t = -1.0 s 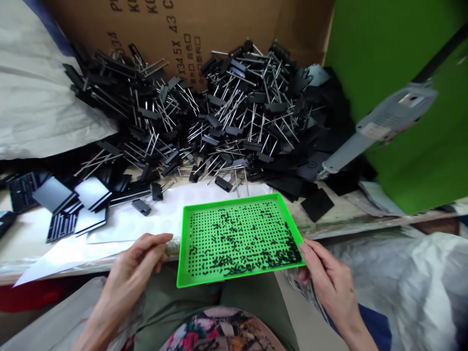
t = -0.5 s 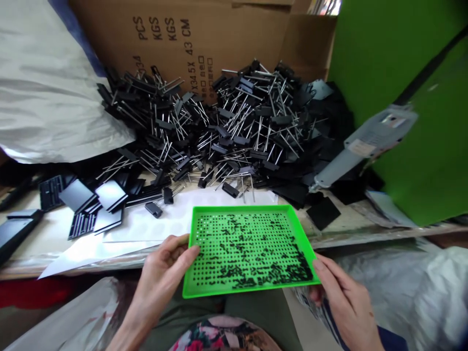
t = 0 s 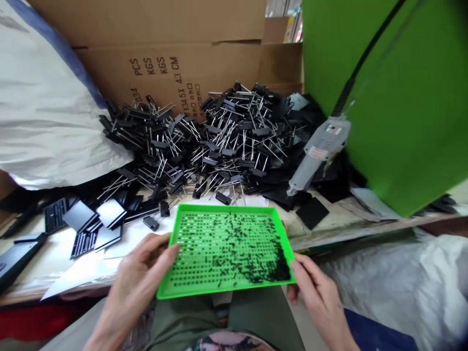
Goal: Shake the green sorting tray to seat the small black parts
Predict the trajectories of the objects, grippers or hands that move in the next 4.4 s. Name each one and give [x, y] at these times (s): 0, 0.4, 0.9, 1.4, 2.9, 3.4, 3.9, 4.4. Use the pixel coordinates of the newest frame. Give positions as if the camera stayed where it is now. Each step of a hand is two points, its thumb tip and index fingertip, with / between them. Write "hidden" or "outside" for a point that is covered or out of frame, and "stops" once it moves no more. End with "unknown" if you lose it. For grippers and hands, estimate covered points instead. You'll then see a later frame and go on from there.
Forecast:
green perforated sorting tray with small black parts: [227, 249] [208, 248] [227, 248] [228, 247] [253, 249] [235, 255] [236, 249] [249, 251]
left hand: [181, 247]/[179, 241] [169, 244]/[167, 239] [177, 239]/[172, 237] unknown
right hand: [294, 264]/[284, 259] [285, 268]/[273, 261] [288, 269]/[276, 261] [299, 270]/[286, 260] unknown

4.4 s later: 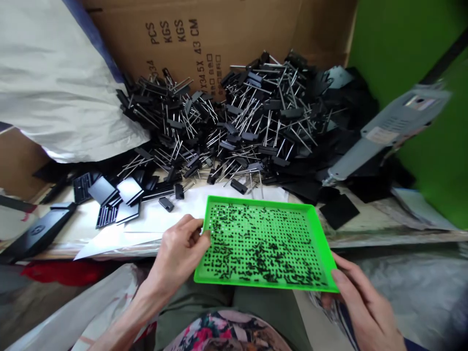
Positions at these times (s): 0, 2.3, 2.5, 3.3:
green perforated sorting tray with small black parts: [263, 243] hidden [294, 254] [343, 253]
flat black square plastic plate: [339, 211] [332, 184] [328, 185] [342, 188]
right hand: [323, 266]/[316, 253] [315, 190]/[309, 174] [314, 187]/[311, 176] [425, 283]/[410, 254]

